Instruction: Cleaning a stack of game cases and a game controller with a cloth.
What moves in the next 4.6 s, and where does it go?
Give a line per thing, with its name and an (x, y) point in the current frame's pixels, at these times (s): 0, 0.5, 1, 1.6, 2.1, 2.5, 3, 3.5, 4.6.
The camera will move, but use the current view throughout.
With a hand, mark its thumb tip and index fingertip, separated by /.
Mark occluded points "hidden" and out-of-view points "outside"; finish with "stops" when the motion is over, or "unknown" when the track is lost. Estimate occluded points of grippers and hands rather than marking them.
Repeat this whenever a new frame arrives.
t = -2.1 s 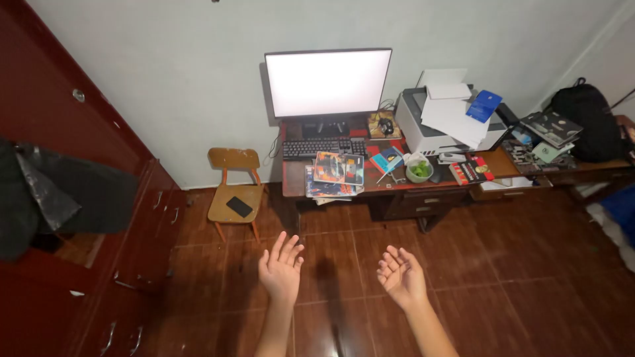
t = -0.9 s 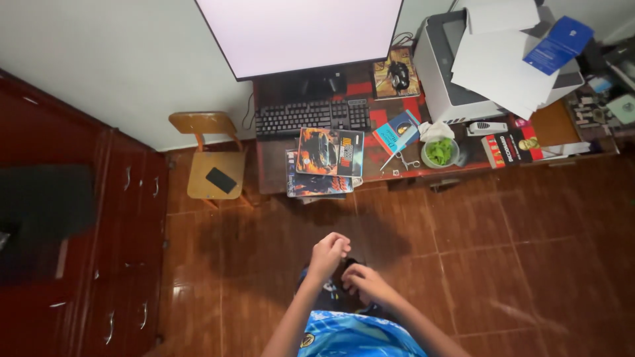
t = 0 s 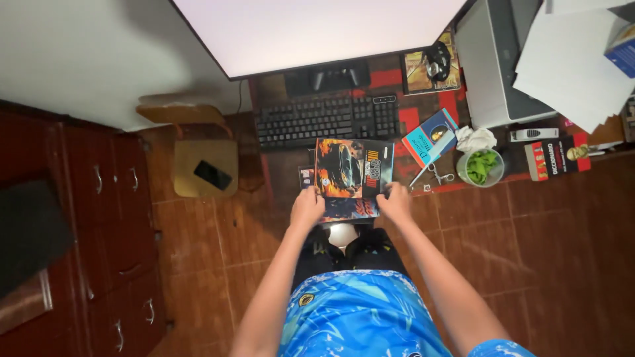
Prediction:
stack of illustrated game cases: (347, 188) (353, 183) (350, 174) (355, 191) (354, 171) (354, 171) (359, 183) (361, 191) (329, 217)
Speed Racing car cover case: (353, 169) (357, 169) (349, 185) (348, 208) (353, 212) (357, 200) (353, 195) (352, 205) (323, 215)
left hand: (319, 196)/(317, 189) (331, 194)/(320, 183) (321, 212)/(310, 200) (314, 215)/(303, 208) (335, 238)/(331, 240) (337, 227)/(334, 228) (330, 214)/(317, 210) (335, 211)/(333, 215) (307, 230)/(300, 233)
right hand: (380, 194)/(390, 185) (386, 190)/(392, 179) (380, 205)/(384, 193) (382, 225)/(389, 217) (394, 203)/(393, 194) (380, 179)/(384, 170) (370, 201)/(376, 195) (373, 203)/(371, 200) (382, 212)/(387, 208)

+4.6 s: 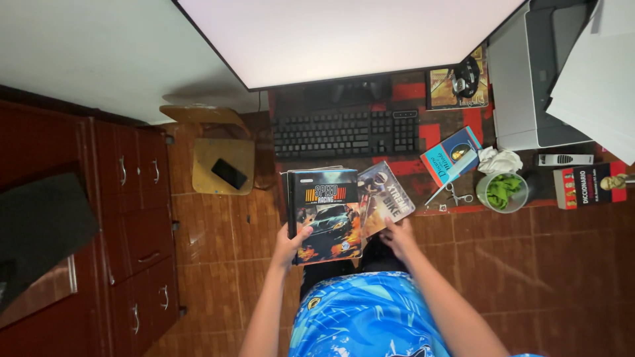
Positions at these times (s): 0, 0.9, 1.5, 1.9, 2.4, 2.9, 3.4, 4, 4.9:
stack of illustrated game cases: (323, 216) (359, 232) (395, 229) (444, 255) (407, 211) (372, 190) (366, 187) (388, 223) (406, 233)
Speed Racing car cover case: (326, 216) (349, 218) (363, 203) (374, 207) (362, 193) (353, 195) (352, 188) (358, 181) (365, 185)
Xtreme Bike cover case: (383, 198) (398, 215) hidden hidden hidden hidden hidden hidden hidden
left hand: (310, 230)/(303, 231) (329, 228)/(324, 213) (346, 220)/(332, 196) (357, 200)/(347, 190) (329, 192)/(331, 170) (325, 190)/(325, 166) (331, 183)/(327, 165) (330, 175)/(331, 168) (331, 177)/(338, 174)
right hand: (386, 218)/(391, 215) (404, 199)/(390, 194) (408, 172)/(379, 174) (400, 202)/(400, 168) (373, 192)/(376, 174) (372, 183)/(367, 166) (367, 184)/(368, 170) (386, 164)/(379, 158) (453, 140)/(463, 126)

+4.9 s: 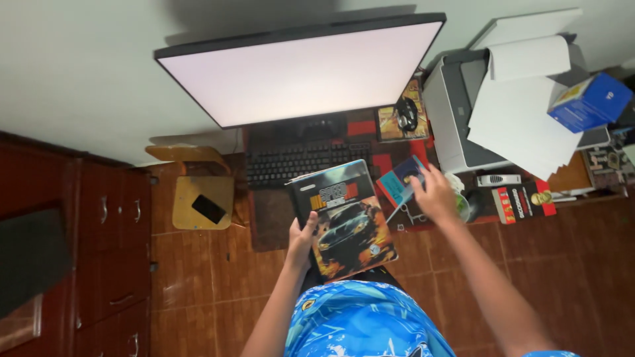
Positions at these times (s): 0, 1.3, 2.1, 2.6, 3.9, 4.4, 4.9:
stack of illustrated game cases: (342, 220) (335, 190) (338, 205) (339, 201) (347, 207) (352, 218) (381, 196)
Speed Racing car cover case: (342, 220) (335, 190) (338, 205) (339, 201) (347, 208) (347, 220) (280, 194)
crumpled white cloth: (454, 182) (417, 151) (319, 166) (316, 138) hidden hidden hidden
left hand: (312, 214)/(318, 213) (298, 191)/(311, 184) (304, 197)/(314, 192) (299, 194)/(312, 189) (313, 193)/(321, 188) (316, 195)/(322, 192) (235, 185)/(247, 189)
right hand: (414, 179)/(422, 168) (429, 166)/(426, 157) (332, 166)/(330, 160) (328, 140)/(323, 131) (394, 182)/(360, 191) (389, 220)/(371, 211) (408, 205)/(395, 189)

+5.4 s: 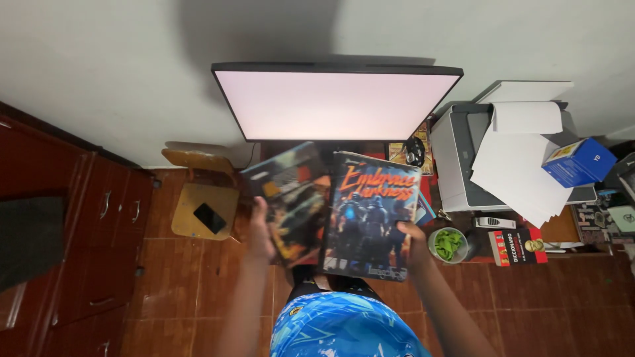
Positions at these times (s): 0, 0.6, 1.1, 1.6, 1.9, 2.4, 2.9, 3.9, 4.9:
stack of illustrated game cases: (370, 217) (349, 221) (341, 217) (351, 223) (354, 222) (364, 225) (364, 233) (363, 235) (368, 232)
Embrace Darkness cover case: (370, 217) (351, 223) (341, 218) (352, 221) (354, 220) (364, 223) stops
crumpled white cloth: hidden hidden (351, 238) (360, 174) (339, 229) (331, 247) (323, 176) (395, 172) hidden
left hand: (256, 195)/(279, 189) (310, 207)/(325, 209) (301, 205)/(316, 205) (306, 208)/(319, 211) (313, 205)/(326, 205) (310, 206)/(338, 210) (315, 210)/(336, 213) (312, 213)/(334, 221) (334, 216)/(331, 193)
right hand: (401, 225)/(386, 214) (386, 202)/(371, 202) (345, 240)/(341, 230) (369, 188)/(348, 169) (348, 242)/(334, 221) (342, 245)/(312, 237) (331, 185)/(311, 177) (410, 187)/(389, 169) (422, 230)/(395, 234)

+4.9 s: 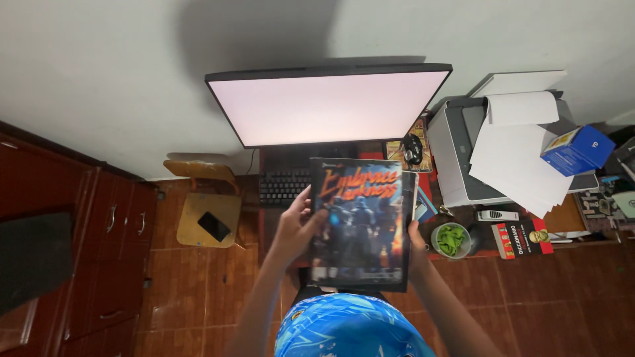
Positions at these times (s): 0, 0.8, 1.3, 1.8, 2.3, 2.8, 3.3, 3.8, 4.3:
stack of illustrated game cases: (363, 228) (366, 223) (344, 225) (351, 223) (355, 232) (358, 223) (362, 233) (366, 223) (362, 223)
Embrace Darkness cover case: (356, 222) (298, 213) hidden hidden hidden hidden hidden hidden hidden
black Forever Warrior cover case: hidden (366, 223) (344, 227) (352, 224) (357, 233) (359, 223) (362, 232) (365, 222) (363, 221)
crumpled white cloth: hidden hidden (394, 231) (347, 238) (384, 157) (337, 232) (354, 152) (343, 223) (437, 159)
left hand: (326, 213)/(322, 191) (276, 206)/(282, 209) (306, 218)/(316, 211) (314, 213)/(323, 208) (320, 219)/(327, 214) (315, 210)/(327, 210) (321, 219)/(331, 213) (322, 212)/(336, 207) (317, 211)/(330, 206)
right hand: (416, 222)/(390, 228) (402, 224)/(384, 220) (393, 199)/(383, 200) (340, 274)/(321, 259) (377, 169)/(372, 154) (337, 260)/(321, 238) (359, 159)/(354, 145) (351, 243)/(332, 238) (454, 152)/(447, 140)

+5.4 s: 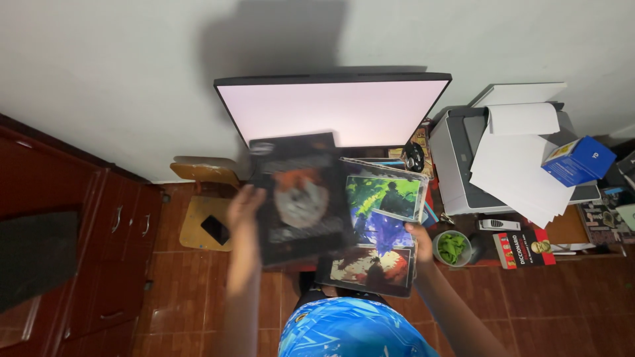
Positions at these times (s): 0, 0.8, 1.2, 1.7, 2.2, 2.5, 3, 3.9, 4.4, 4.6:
stack of illustrated game cases: (377, 227) (353, 229) (356, 225) (355, 220) (356, 228) (353, 225) (355, 226) (346, 226) (346, 231) (347, 236)
crumpled white cloth: hidden hidden hidden (342, 243) (373, 174) (337, 221) (325, 205) (365, 189) hidden hidden
left hand: (262, 192)/(264, 190) (298, 208)/(320, 206) (311, 211)/(334, 220) (310, 210)/(338, 221) (316, 216)/(328, 220) (311, 213)/(334, 222) (309, 215)/(328, 212) (305, 214)/(322, 218) (299, 225)/(318, 227) (301, 232)/(320, 233)
right hand: (408, 224)/(391, 214) (391, 222)/(371, 213) (400, 201)/(390, 200) (345, 276)/(324, 268) (378, 188)/(364, 175) (343, 238)/(332, 232) (333, 210)/(311, 210) (366, 200)/(355, 190) (377, 221)/(379, 217) (379, 219)/(378, 214)

